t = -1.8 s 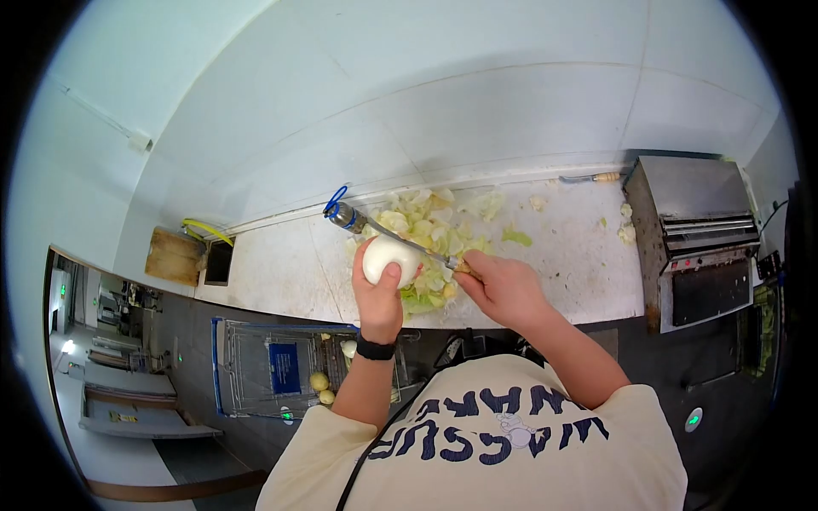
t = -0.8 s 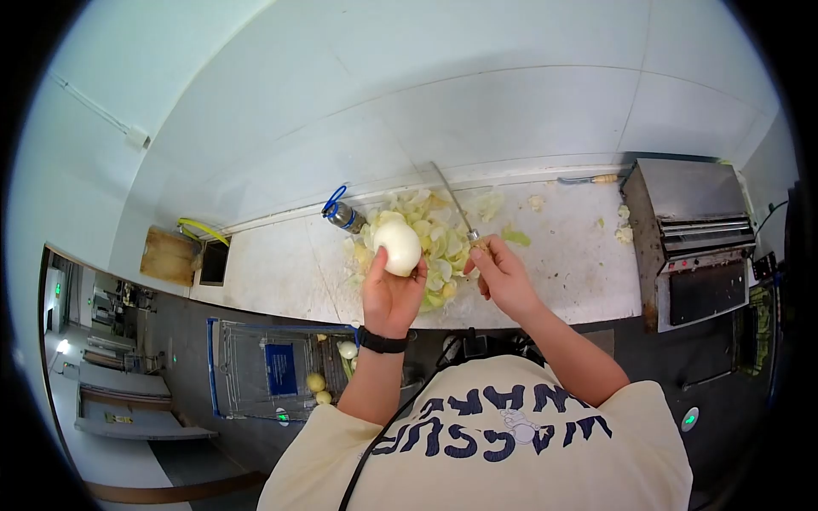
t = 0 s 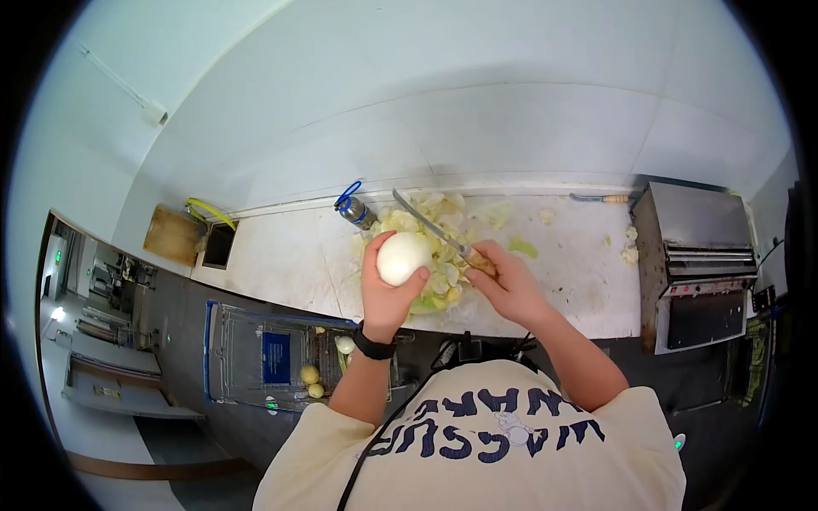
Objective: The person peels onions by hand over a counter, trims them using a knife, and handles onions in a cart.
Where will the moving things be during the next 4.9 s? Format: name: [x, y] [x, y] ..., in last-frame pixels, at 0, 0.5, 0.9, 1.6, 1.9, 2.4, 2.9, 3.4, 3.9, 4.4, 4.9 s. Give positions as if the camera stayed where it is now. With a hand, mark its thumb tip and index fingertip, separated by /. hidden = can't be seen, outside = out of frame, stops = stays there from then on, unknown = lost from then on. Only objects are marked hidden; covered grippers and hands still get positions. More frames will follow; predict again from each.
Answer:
peeled white onion: [404, 258] [394, 254] [402, 260] [387, 270] [402, 272] [440, 298] [386, 342] [313, 402] [291, 437] [261, 442] [249, 427]
curved knife with wooden handle: [445, 236] [452, 254] [442, 251] [534, 257] [558, 260] stops
left hand: [427, 268]/[395, 234] [421, 263]/[378, 230] [425, 271]/[389, 235] [386, 283]/[380, 247] [409, 285]/[394, 249] [458, 320]/[433, 273] [407, 360]/[382, 319] [329, 418]/[307, 380] [307, 448]/[277, 428] [276, 455]/[249, 427] [245, 442]/[247, 406]
right hand: [469, 273]/[473, 255] [484, 280]/[494, 279] [475, 279]/[493, 280] [546, 278]/[553, 267] [565, 281]/[572, 269] [470, 282]/[467, 276] [415, 320]/[412, 315] [325, 383]/[320, 380] [302, 412]/[299, 407] [249, 431]/[246, 429] [425, 261]/[400, 242]

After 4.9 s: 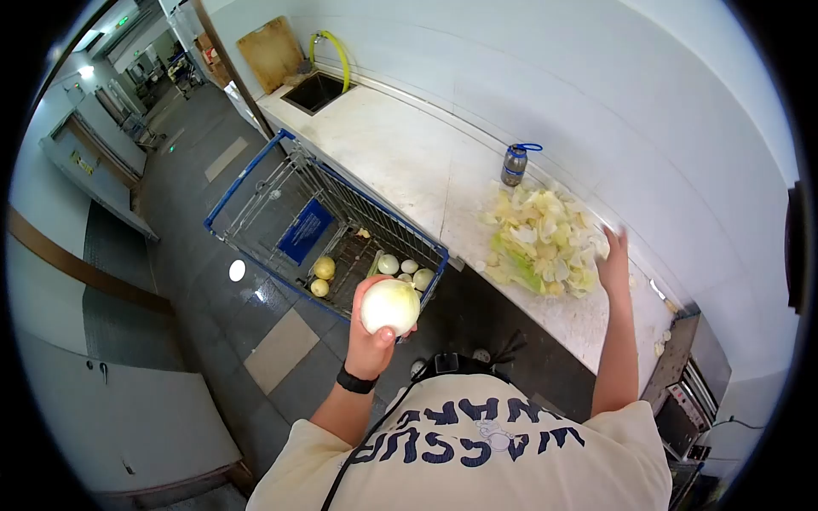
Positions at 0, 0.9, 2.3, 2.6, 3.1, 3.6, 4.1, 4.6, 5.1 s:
peeled white onion: [390, 308] [533, 252] [625, 239] [628, 238] [628, 237] [627, 241] [626, 244] [626, 255] [580, 262]
curved knife with wooden handle: [626, 317] [627, 317] [670, 243] [674, 239] [674, 239] [683, 235] [690, 238] [661, 287] [643, 311]
left hand: [391, 331]/[385, 275] [533, 249]/[528, 237] [633, 260]/[625, 219] [635, 260]/[629, 219] [636, 260]/[628, 220] [635, 262]/[626, 222] [633, 269]/[626, 224] [629, 278]/[629, 232] [590, 283]/[579, 249]
right hand: [610, 253]/[609, 227] [617, 336]/[617, 334] [648, 280]/[655, 281] [648, 276]/[654, 278] [650, 269]/[651, 276] [648, 275]/[653, 275] [649, 279]/[653, 285] [645, 265]/[645, 271] [630, 335]/[637, 330]

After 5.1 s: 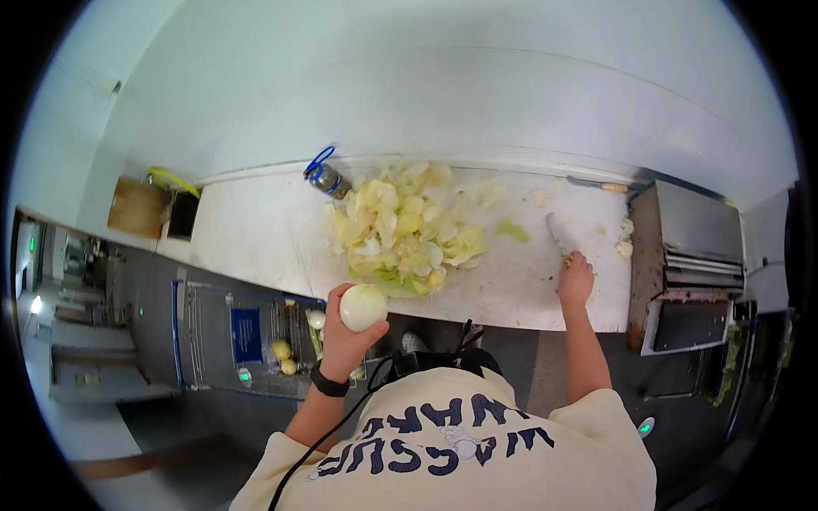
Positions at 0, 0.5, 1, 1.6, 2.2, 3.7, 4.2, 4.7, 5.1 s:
peeled white onion: [363, 308] [324, 372] [294, 373] [309, 347] [319, 349] hidden hidden hidden hidden
small yellow onion: [289, 367] [289, 367] [289, 367] [289, 367] [289, 367] [287, 365] [292, 361] [304, 368] [388, 403]
left hand: [389, 324]/[360, 288] [340, 385]/[311, 356] [279, 432]/[266, 425] [275, 377]/[266, 374] [277, 377]/[272, 376] [279, 379]/[276, 381] [281, 385]/[278, 379] [241, 402]/[213, 384] [310, 503]/[286, 508]
right hand: [567, 266]/[575, 255] [340, 365]/[325, 340] [301, 383]/[286, 363] [315, 348]/[306, 346] [323, 347]/[314, 348] [289, 371]/[282, 371] [296, 368]/[284, 355] [300, 387]/[295, 357] [370, 426]/[388, 389]

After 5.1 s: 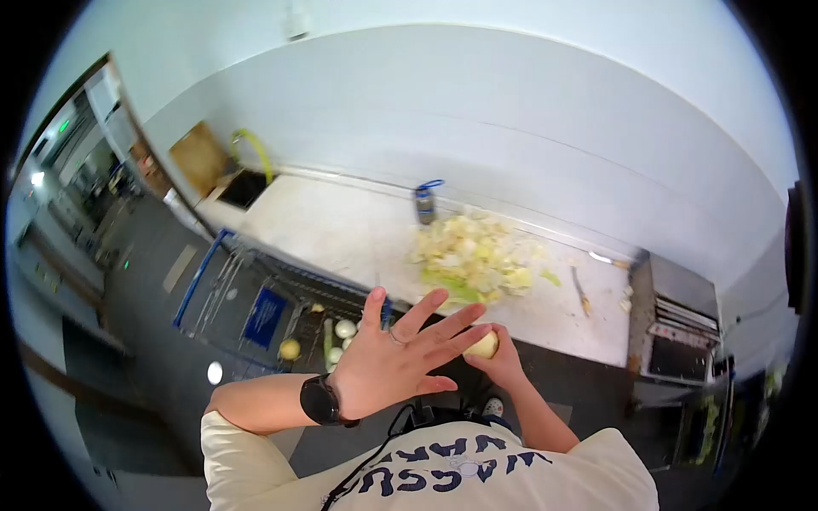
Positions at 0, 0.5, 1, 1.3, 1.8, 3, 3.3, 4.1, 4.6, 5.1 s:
small yellow onion: [482, 344] [593, 325] [594, 250] [546, 211] [519, 187] [538, 205] [538, 213] [550, 217] [545, 229] [537, 229]
left hand: [446, 386]/[484, 328] [571, 302]/[567, 271] [580, 258]/[585, 232] [532, 224]/[535, 200] [509, 201]/[503, 186] [524, 200]/[531, 192] [525, 208]/[530, 200] [543, 198]/[532, 205] [541, 220]/[536, 220] [536, 214]/[521, 219]
right hand: [467, 358]/[487, 328] [583, 331]/[590, 316] [606, 252]/[583, 246] [564, 219]/[542, 215] [512, 208]/[536, 189] [554, 204]/[541, 198] [554, 208]/[537, 207] [546, 208]/[535, 206] [548, 210]/[529, 221] [541, 212]/[523, 219]

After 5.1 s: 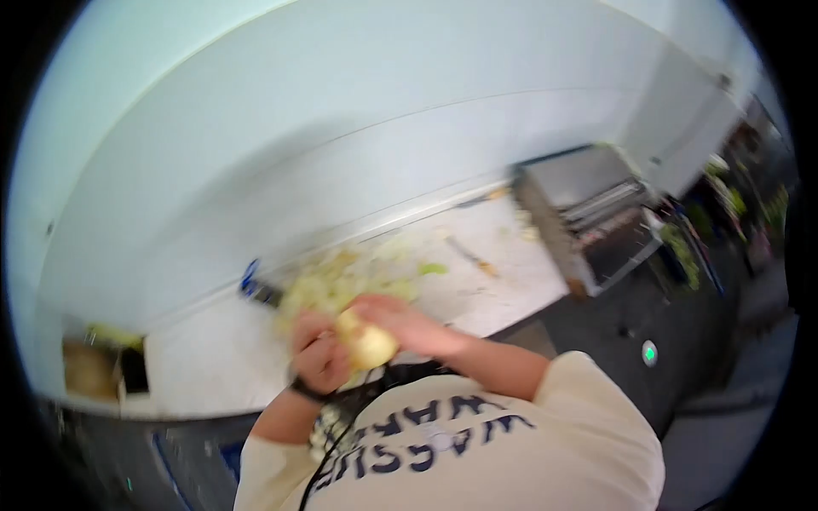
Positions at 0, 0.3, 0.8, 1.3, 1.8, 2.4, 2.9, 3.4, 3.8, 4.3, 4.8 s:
small yellow onion: [367, 340] [349, 331] [338, 353] [342, 361] [336, 358] [335, 339] [329, 348] [304, 345] [297, 346] [309, 352] [338, 347]
left hand: [347, 351]/[338, 348] [337, 339]/[331, 334] [321, 377]/[321, 358] [323, 371]/[324, 362] [311, 367]/[314, 361] [314, 345]/[313, 344] [311, 347]/[309, 350] [291, 351]/[280, 353] [279, 358]/[273, 355] [286, 365]/[285, 362] [318, 375]/[315, 371]
right hand: [358, 305]/[346, 311] [343, 297]/[335, 315] [322, 320]/[327, 343] [320, 327]/[329, 351] [317, 325]/[325, 347] [327, 304]/[327, 329] [316, 313]/[321, 337] [297, 314]/[297, 331] [291, 317]/[289, 330] [299, 322]/[298, 340] [315, 322]/[312, 349]

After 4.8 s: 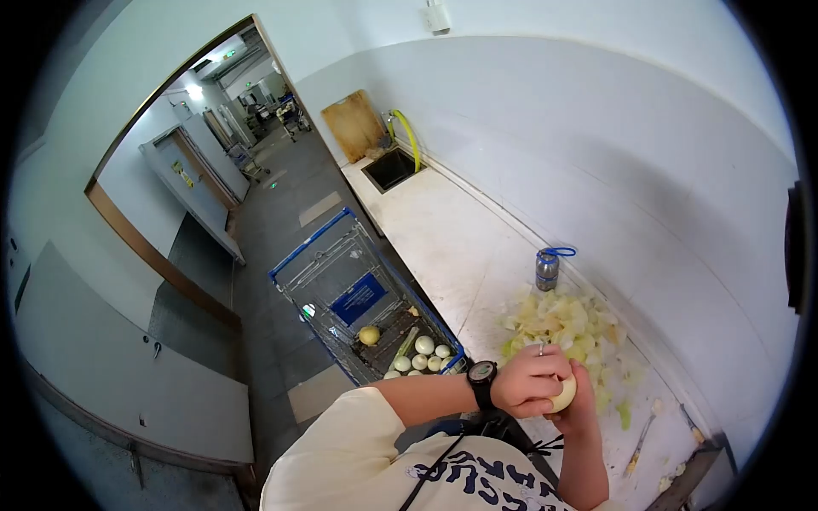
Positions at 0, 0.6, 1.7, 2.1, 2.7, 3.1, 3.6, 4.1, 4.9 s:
small yellow onion: [561, 390] [535, 371] [511, 353] [522, 353] [516, 356] [519, 348] [548, 358] [550, 340] [538, 339]
left hand: [554, 403]/[548, 393] [509, 367]/[505, 365] [497, 334]/[495, 332] [507, 347]/[507, 336] [498, 342]/[495, 337] [493, 301]/[495, 315] [509, 260]/[511, 267] [538, 332]/[540, 322] [535, 329]/[526, 325]
right hand: [576, 360]/[550, 368] [555, 340]/[528, 345] [537, 328]/[510, 337] [547, 331]/[519, 338] [540, 331]/[512, 341] [550, 334]/[518, 324] [579, 350]/[547, 328] [565, 350]/[571, 328] [538, 335]/[558, 325]

